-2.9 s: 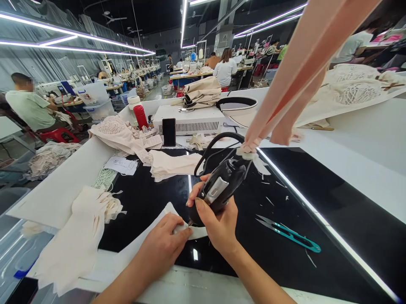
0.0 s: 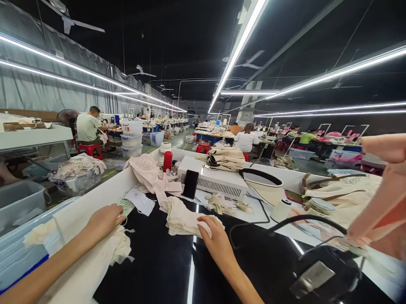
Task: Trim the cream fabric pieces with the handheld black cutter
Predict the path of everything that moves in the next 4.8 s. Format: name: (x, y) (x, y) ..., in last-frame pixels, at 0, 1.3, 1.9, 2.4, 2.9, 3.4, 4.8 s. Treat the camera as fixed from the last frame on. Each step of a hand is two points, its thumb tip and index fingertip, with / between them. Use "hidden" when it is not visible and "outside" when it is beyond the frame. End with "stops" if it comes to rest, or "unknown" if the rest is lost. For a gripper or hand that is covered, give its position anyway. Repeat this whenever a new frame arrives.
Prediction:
cream fabric piece: hidden outside (151, 292) (132, 303) outside (188, 286) (181, 303)
left hand: (123, 217)/(121, 221) (121, 256)/(128, 259) (145, 279)/(146, 282) (149, 267)/(139, 289) (158, 267)/(148, 285) (179, 287)/(176, 289) outside

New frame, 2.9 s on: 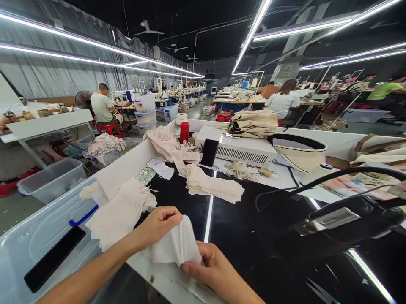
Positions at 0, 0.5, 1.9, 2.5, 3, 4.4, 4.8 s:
black handheld cutter: (330, 225) (330, 225) (330, 225) (336, 248) (312, 262) (305, 261) (304, 261)
cream fabric piece: (176, 245) (209, 232) (203, 242) (201, 242) (201, 240) stops
left hand: (183, 216)/(176, 227) (202, 231)/(200, 232) (207, 273)/(213, 269) (225, 284)/(222, 290) (224, 280)/(223, 286) (218, 281)/(221, 279) (216, 282)/(221, 276)
right hand: (180, 268)/(184, 273) (208, 232)/(202, 236) (313, 239)/outside (268, 234)/(322, 216) (259, 255)/(298, 234) (253, 254)/(291, 235) (254, 252)/(290, 235)

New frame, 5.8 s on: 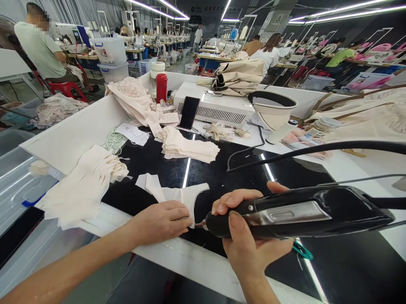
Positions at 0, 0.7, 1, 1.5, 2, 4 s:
black handheld cutter: (295, 214) (296, 215) (286, 213) (272, 218) (273, 212) (315, 176)
cream fabric piece: (174, 195) (174, 195) (173, 195) (176, 197) (175, 203) (176, 202)
left hand: (188, 227)/(193, 223) (188, 227)/(193, 223) (188, 227)/(193, 223) (189, 230)/(194, 224) (188, 237)/(191, 234) (189, 227)/(192, 223)
right hand: (227, 203)/(266, 183) (227, 202)/(267, 183) (223, 201)/(261, 182) (223, 206)/(255, 189) (229, 202)/(271, 181) unknown

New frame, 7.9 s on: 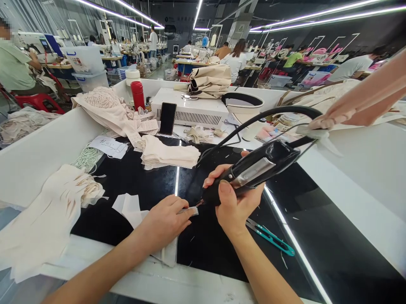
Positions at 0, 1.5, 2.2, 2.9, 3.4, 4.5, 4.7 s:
black handheld cutter: (251, 172) (253, 174) (259, 178) (263, 188) (266, 187) (258, 178) (256, 179)
left hand: (188, 219)/(195, 212) (184, 218)/(190, 210) (186, 218)/(192, 209) (180, 221)/(187, 217) (177, 223)/(182, 219) stops
right hand: (214, 177)/(236, 168) (216, 177)/(238, 170) (220, 183)/(242, 172) (222, 190)/(249, 169) (223, 191)/(251, 169) (218, 180)/(240, 163) (219, 182)/(242, 166)

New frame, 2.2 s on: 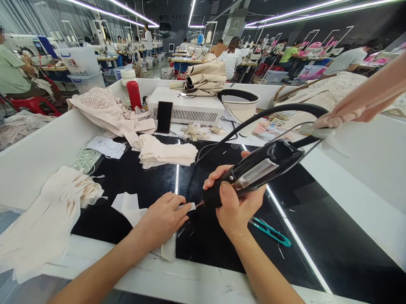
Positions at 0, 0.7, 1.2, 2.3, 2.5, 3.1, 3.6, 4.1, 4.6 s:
black handheld cutter: (254, 172) (258, 180) (263, 179) (255, 172) (253, 173) (251, 174) (253, 181) (264, 183) (259, 184)
left hand: (185, 214)/(192, 206) (180, 218)/(187, 213) (176, 220)/(182, 216) (179, 219)/(183, 215) (178, 219)/(183, 214) (178, 220)/(183, 214) (176, 220)/(182, 213) (177, 220)/(182, 213) (170, 217)/(178, 207)
right hand: (217, 178)/(237, 167) (218, 185)/(244, 163) (219, 186)/(246, 163) (214, 176)/(235, 158) (215, 177)/(237, 161) (213, 176)/(235, 160) (214, 189)/(236, 162) (220, 187)/(247, 162) (216, 188)/(244, 165)

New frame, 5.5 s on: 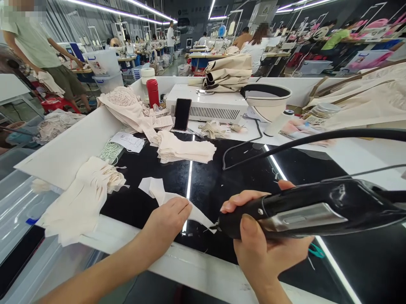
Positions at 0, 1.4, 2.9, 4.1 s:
black handheld cutter: (304, 215) (282, 205) (266, 181) (263, 181)
left hand: (178, 211)/(192, 210) (204, 235)/(205, 213) (200, 262)/(202, 218) (202, 277)/(202, 229)
right hand: (234, 205)/(280, 181) (239, 195)/(271, 174) (223, 186)/(243, 169) (222, 185)/(242, 167)

